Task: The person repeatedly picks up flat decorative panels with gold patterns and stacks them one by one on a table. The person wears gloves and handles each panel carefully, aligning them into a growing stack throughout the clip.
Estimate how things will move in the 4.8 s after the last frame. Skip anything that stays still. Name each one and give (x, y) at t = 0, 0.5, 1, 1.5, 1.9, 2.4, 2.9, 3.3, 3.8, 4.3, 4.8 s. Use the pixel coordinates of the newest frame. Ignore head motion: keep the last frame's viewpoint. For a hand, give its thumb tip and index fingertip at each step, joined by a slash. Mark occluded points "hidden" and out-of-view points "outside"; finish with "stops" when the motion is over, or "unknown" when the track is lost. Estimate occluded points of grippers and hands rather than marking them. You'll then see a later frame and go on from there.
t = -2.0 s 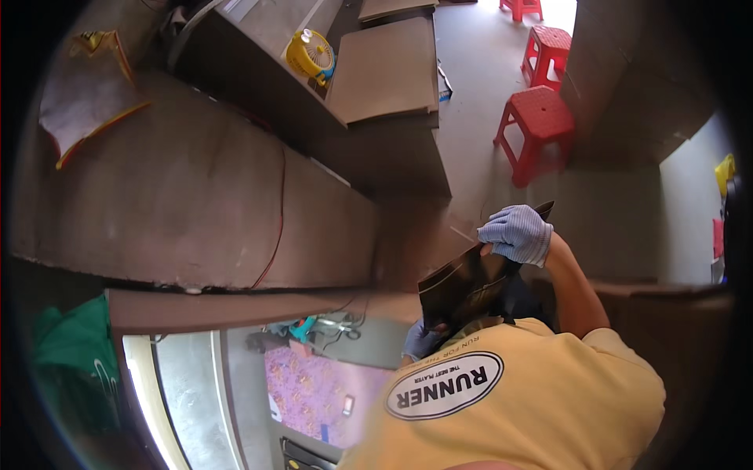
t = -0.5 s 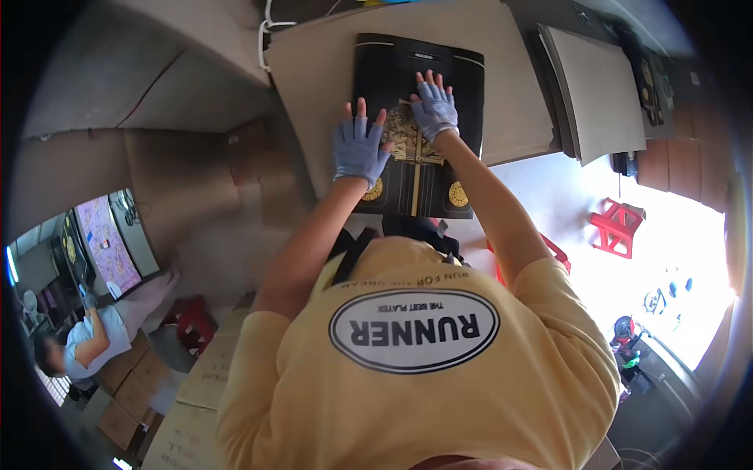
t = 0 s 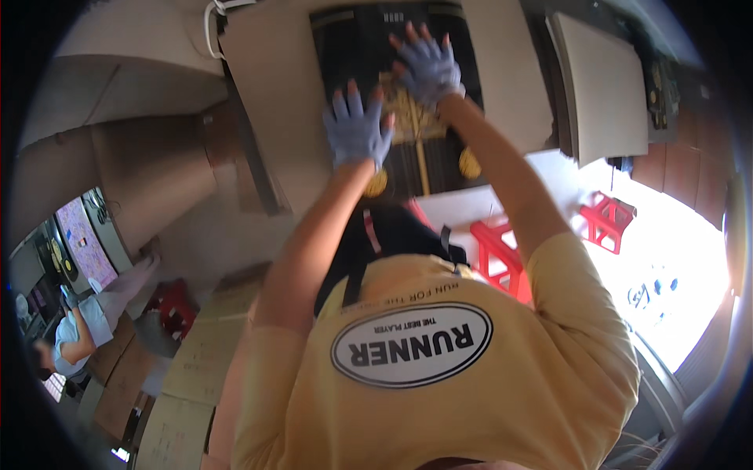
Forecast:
black and gold folding cardboard panel: (406, 103) (408, 107) (406, 77) (400, 86) (405, 89) (404, 88) (416, 91) (418, 93) (409, 83) (417, 90) (415, 89)
left hand: (388, 117)/(376, 88) (382, 104)/(373, 72) (422, 130)/(412, 96) (418, 140)/(411, 105) (409, 134)/(405, 105) (413, 137)/(409, 112) (443, 132)/(425, 100) (445, 130)/(426, 102) (439, 128)/(420, 101) (445, 130)/(427, 103) (439, 126)/(425, 99)
right hand: (394, 66)/(391, 37) (425, 148)/(423, 119) (429, 136)/(427, 106) (421, 98)/(417, 67) (430, 51)/(429, 20) (452, 117)/(443, 88) (312, 15)/(308, 5) (287, 78)/(264, 55) (317, 190)/(281, 184) (267, 52)/(254, 31) (318, 198)/(282, 187)

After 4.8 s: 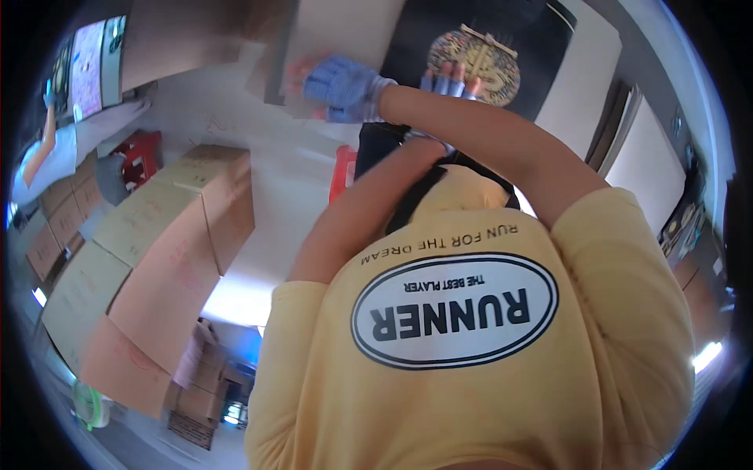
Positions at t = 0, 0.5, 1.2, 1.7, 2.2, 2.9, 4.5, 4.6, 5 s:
black and gold folding cardboard panel: (473, 66) (468, 58) (468, 73) (464, 57) (464, 57) (464, 51) (466, 79) (463, 79) (469, 61)
left hand: (474, 111)/(477, 79) (452, 68)/(455, 30) (455, 90)/(471, 59) (453, 94)/(472, 61) (434, 130)/(469, 80) (424, 134)/(460, 79) (452, 124)/(471, 84) (451, 121)/(470, 82) (451, 116)/(470, 78)
right hand: (322, 110)/(295, 83) (476, 149)/(481, 111) (478, 147)/(484, 118) (468, 151)/(469, 120) (478, 155)/(485, 125) (489, 98)/(506, 64) unknown

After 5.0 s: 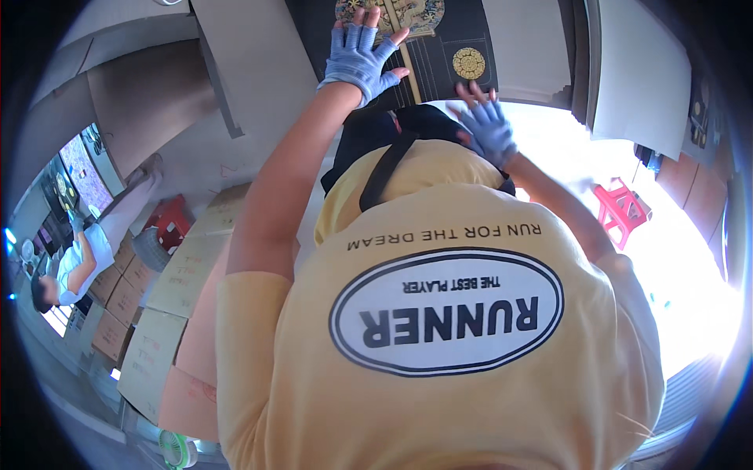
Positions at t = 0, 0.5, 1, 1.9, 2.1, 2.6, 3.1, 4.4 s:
black and gold folding cardboard panel: (392, 14) (392, 39) (421, 45) (619, 139) (637, 140) (680, 133) hidden hidden
left hand: (404, 75)/(402, 29) (410, 89)/(414, 51) (424, 95)/(423, 53) (607, 101)/(623, 80) (611, 91)/(621, 69) (649, 67)/(656, 49) unknown
right hand: (457, 124)/(446, 100) (436, 134)/(419, 117) (440, 121)/(440, 110) (561, 175)/(563, 168) (591, 180)/(597, 173) (648, 168)/(648, 161) (679, 93)/(672, 87) (680, 108)/(688, 104)

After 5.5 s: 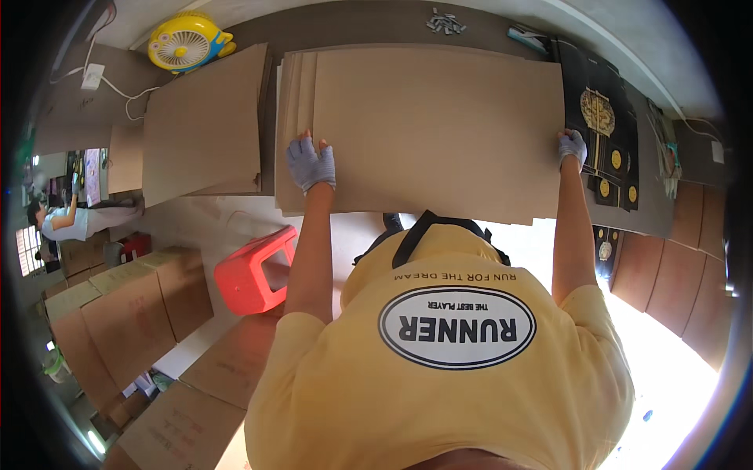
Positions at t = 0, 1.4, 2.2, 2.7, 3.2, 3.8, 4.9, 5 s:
black and gold folding cardboard panel: (438, 135) (437, 148) (441, 165) (439, 162) (437, 141) (440, 144) stops
left hand: (322, 144)/(304, 133) (420, 113)/(416, 91) (418, 108)/(416, 86) (421, 121)/(419, 98) (434, 167)/(433, 140) (434, 207)/(442, 158) (435, 222)/(442, 170) (434, 221)/(442, 168)
right hand: (553, 130)/(557, 130) (443, 115)/(449, 91) (442, 115)/(449, 91) (439, 116)/(446, 90) (449, 175)/(456, 151) (462, 190)/(470, 164) (456, 51)/(461, 49) (455, 58)/(458, 52)

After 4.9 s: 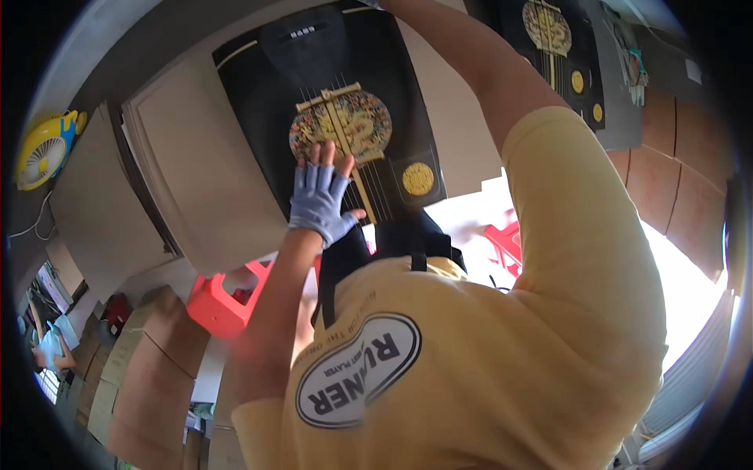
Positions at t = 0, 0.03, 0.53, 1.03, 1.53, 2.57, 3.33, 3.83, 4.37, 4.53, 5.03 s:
black and gold folding cardboard panel: (340, 125) (338, 125) (342, 126) (339, 131) (340, 129) (540, 20) (545, 27) (557, 28) stops
black and gold folding cardboard panel: (212, 164) (212, 164) (212, 164) (212, 164) (212, 164) (212, 164) (212, 164) (324, 107) (340, 101) (343, 107) (360, 104)
left hand: (362, 214)/(350, 153) (361, 212)/(349, 152) (362, 193)/(353, 135) (395, 179)/(371, 141) (390, 167)/(368, 134) (527, 53)/(529, 26) (525, 52)/(528, 28) (314, 174)/(302, 174) (212, 179)/(204, 181) (202, 178)/(200, 176) (315, 79)/(287, 53)
right hand: outside outside (426, 216)/(413, 190) (217, 39)/(208, 8) (283, 259)/(257, 259) (540, 85)/(531, 88) (527, 110)/(547, 93) (456, 76)/(472, 75) (513, 54)/(517, 53) (525, 50)/(517, 27) (355, 56)/(352, 15)

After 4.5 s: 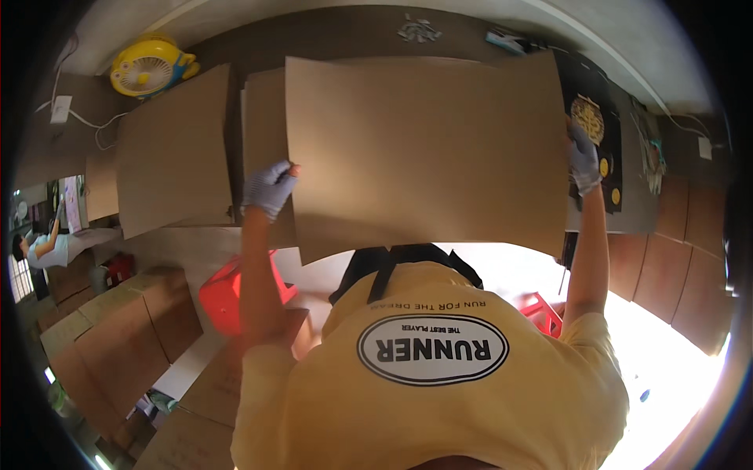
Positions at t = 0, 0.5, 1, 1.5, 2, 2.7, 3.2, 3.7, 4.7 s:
black and gold folding cardboard panel: (426, 153) (435, 157) (422, 172) (423, 184) (423, 168) (416, 160) (405, 166) (423, 165) (415, 170)
left hand: (299, 165)/(293, 164) (412, 125)/(397, 99) (399, 128)/(394, 103) (394, 125)/(392, 102) (375, 175)/(351, 155) (461, 209)/(443, 174) (466, 209)/(448, 176) (453, 200)/(443, 176) (415, 229)/(423, 179)
right hand: (560, 136)/(557, 118) (450, 115)/(453, 86) (423, 133)/(428, 107) (425, 131)/(431, 104) (429, 131)/(434, 107) (430, 130)/(433, 108) (314, 116)/(303, 93) (364, 286)/(346, 278) (455, 246)/(448, 229)

